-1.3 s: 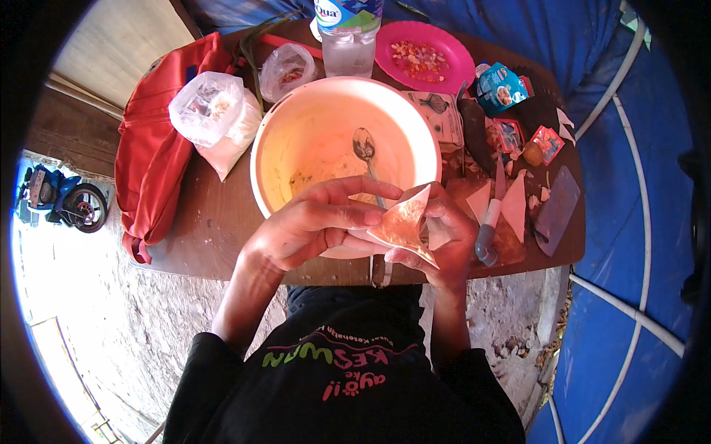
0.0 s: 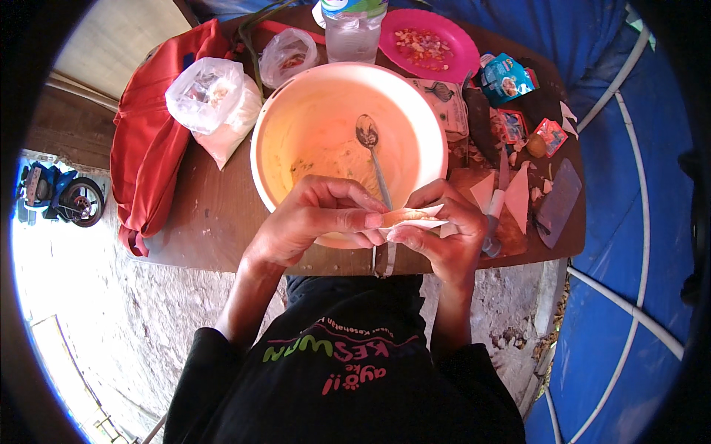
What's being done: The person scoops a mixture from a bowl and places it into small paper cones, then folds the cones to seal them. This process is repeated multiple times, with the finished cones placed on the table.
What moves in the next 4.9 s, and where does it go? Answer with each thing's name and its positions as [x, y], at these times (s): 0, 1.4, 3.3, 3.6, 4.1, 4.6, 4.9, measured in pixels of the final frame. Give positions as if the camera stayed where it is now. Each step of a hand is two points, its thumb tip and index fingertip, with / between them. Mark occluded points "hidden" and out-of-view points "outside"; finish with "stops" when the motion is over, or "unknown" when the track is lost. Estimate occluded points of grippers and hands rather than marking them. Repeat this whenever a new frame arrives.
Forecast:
small triangular pastry wrapper: [411, 219] [405, 209] [550, 94] [549, 92] [558, 93] stops
kitchen knife with white and grey handle: [497, 202] [497, 202] [497, 202] [497, 202] [497, 202] [495, 199] [526, 207]
left hand: [370, 211]/[381, 214] [389, 217]/[393, 204] [249, 149]/[258, 160] [253, 150]/[260, 161] [249, 151]/[258, 179] [322, 164]/[328, 166] [452, 232]/[450, 227]
right hand: [388, 234]/[409, 221] [409, 219]/[419, 205] [559, 92]/[560, 95] [558, 96]/[561, 98] [577, 107]/[577, 102] [479, 216]/[490, 218] [513, 223]/[519, 222]

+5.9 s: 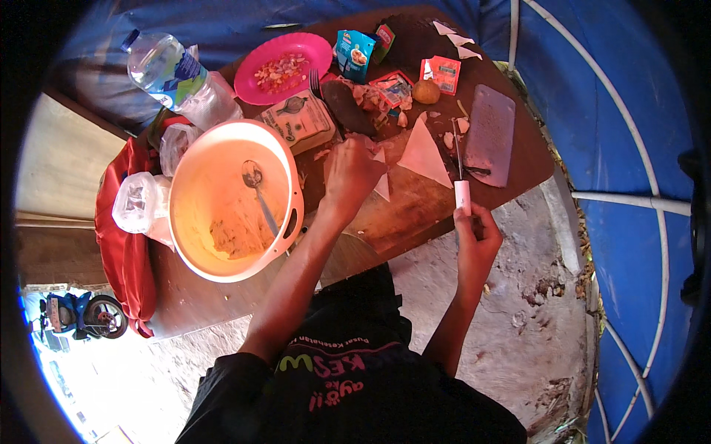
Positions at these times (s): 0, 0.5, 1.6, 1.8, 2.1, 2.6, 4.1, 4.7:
small triangular pastry wrapper: [381, 178] hidden [175, 222] [185, 223] [187, 224] [173, 229] [189, 217] [168, 212]
kitchen knife with white and grey handle: [462, 189] [459, 177] [227, 246] [227, 254] [229, 257] [238, 245] [279, 201] [242, 230]
left hand: [385, 167]/[373, 149] [398, 213]/[387, 196] [169, 224]/[175, 214] [170, 228]/[178, 215] [168, 227]/[177, 215] [162, 231]/[170, 217] [173, 218]/[194, 209] [157, 217]/[171, 195]
right hand: [458, 212]/[462, 207] [478, 197]/[471, 183] [245, 241]/[241, 232] [246, 256]/[242, 248] [245, 259]/[245, 253] [255, 236]/[255, 232] [309, 209]/[288, 190] [251, 229]/[259, 221]

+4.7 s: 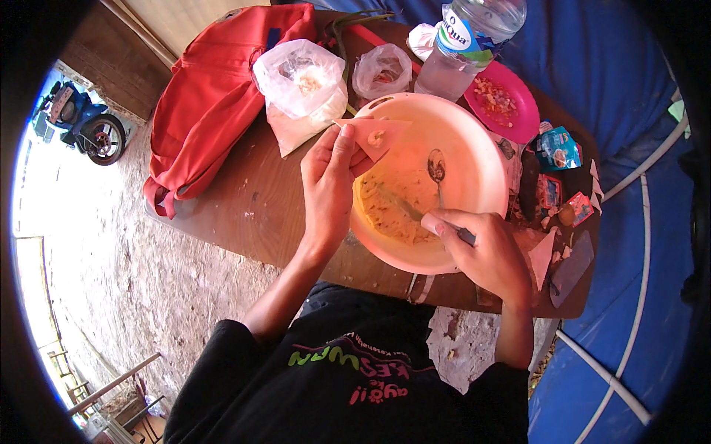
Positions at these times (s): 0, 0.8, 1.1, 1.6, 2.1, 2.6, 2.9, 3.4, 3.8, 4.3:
small triangular pastry wrapper: [375, 138] [348, 131] [373, 158] [379, 171] [374, 167] [349, 152] [351, 152] [349, 150] [390, 172] [411, 215]
kitchen knife with white and grey handle: [428, 221] [438, 226] [483, 209] [475, 208] [492, 216] [439, 232] [435, 246] [453, 257] [502, 218] [483, 208]
left hand: [346, 124]/[371, 117] [313, 126]/[342, 115] [340, 141]/[372, 136] [354, 147]/[386, 142] [348, 146]/[381, 138] [332, 145]/[356, 132] [338, 151]/[356, 132] [336, 149]/[353, 135] [373, 163]/[392, 159] [395, 194]/[418, 190]
right hand: [438, 227]/[436, 220] [459, 225]/[442, 219] [489, 231]/[491, 200] [484, 228]/[482, 198] [502, 235]/[499, 206] [452, 239]/[447, 225] [447, 249]/[440, 242] [467, 253]/[456, 255] [508, 233]/[500, 224] [486, 226]/[494, 205]

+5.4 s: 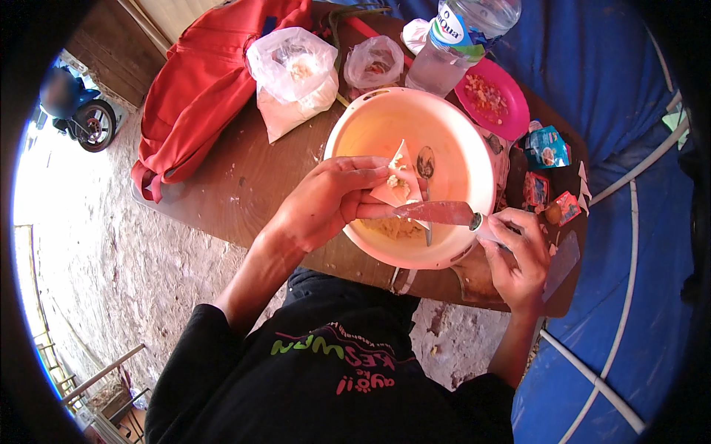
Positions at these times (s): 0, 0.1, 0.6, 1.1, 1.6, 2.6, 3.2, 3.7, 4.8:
small triangular pastry wrapper: [398, 183] [399, 186] [411, 202] [411, 206] [411, 217] [419, 178] [463, 253] stops
kitchen knife with white and grey handle: [482, 224] [481, 221] [480, 214] [480, 203] [479, 211] [495, 253] [499, 244] stops
left hand: [382, 165]/[407, 170] [387, 168]/[412, 173] [391, 179]/[410, 185] [397, 187]/[417, 184] [394, 197]/[420, 188] [406, 167]/[423, 156] [461, 238]/[478, 238] [448, 229]/[456, 230] [454, 256]/[461, 241]
right hand: [485, 239]/[492, 219] [485, 237]/[491, 218] [479, 232]/[487, 210] [482, 220]/[490, 196] [480, 227]/[488, 208] [485, 261]/[500, 253] [451, 274]/[481, 221] [442, 260]/[464, 231] [459, 263]/[475, 245]

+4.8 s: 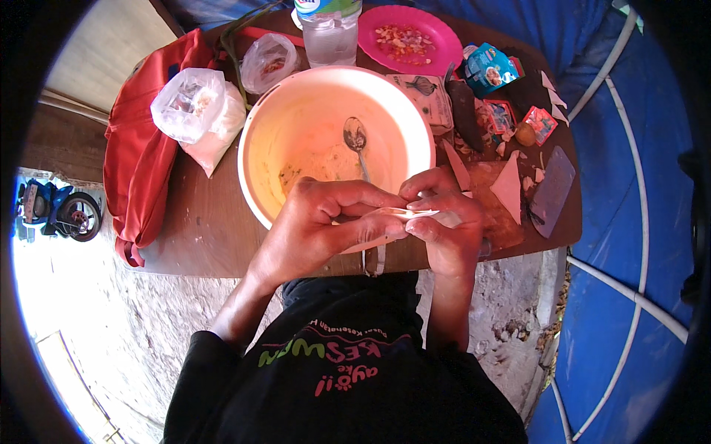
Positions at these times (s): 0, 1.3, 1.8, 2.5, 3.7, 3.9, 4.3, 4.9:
small triangular pastry wrapper: [402, 214] [387, 213] [388, 208] [392, 200] [571, 118] [554, 117] [545, 121] hidden
left hand: [388, 225]/[396, 206] [380, 227]/[389, 197] [376, 223]/[384, 196] [382, 214]/[387, 193] [278, 177]/[272, 187] [274, 173]/[269, 186] [274, 164]/[277, 183] [277, 162]/[280, 185]
right hand: [401, 231]/[410, 205] [389, 228]/[396, 206] [389, 223]/[398, 204] [395, 213]/[405, 196] [576, 126]/[576, 128] [554, 122]/[554, 126] [546, 122]/[547, 137] [503, 171]/[507, 167]

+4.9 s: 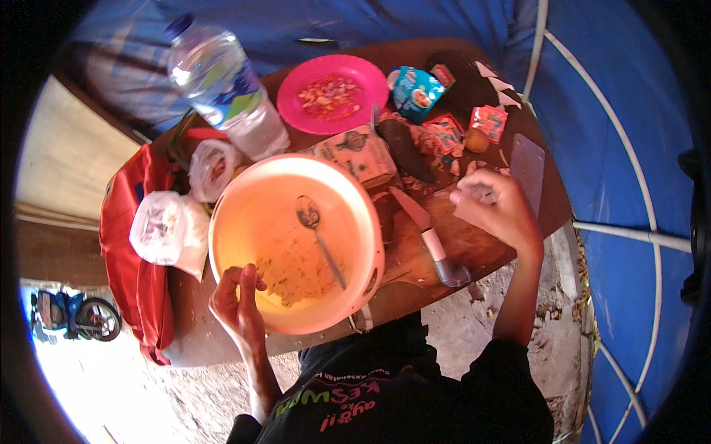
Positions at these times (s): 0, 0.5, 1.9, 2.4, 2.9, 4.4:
kitchen knife with white and grey handle: [431, 239] [431, 239] [431, 239] [431, 239] [431, 239] [486, 263]
large triangular folded pastry wrappers: [467, 202] [467, 202] [476, 202] [445, 227] [423, 227] [460, 225]
left hand: [243, 266]/[254, 283] [200, 286]/[207, 285] [428, 238]/[422, 207] [440, 216]/[442, 210] [422, 216]/[419, 213] [435, 234]/[439, 197]
right hand: [458, 195]/[462, 188] [483, 188]/[491, 181] [476, 205]/[477, 194] [468, 221]/[460, 214] [469, 231]/[467, 225] [489, 270]/[489, 251]

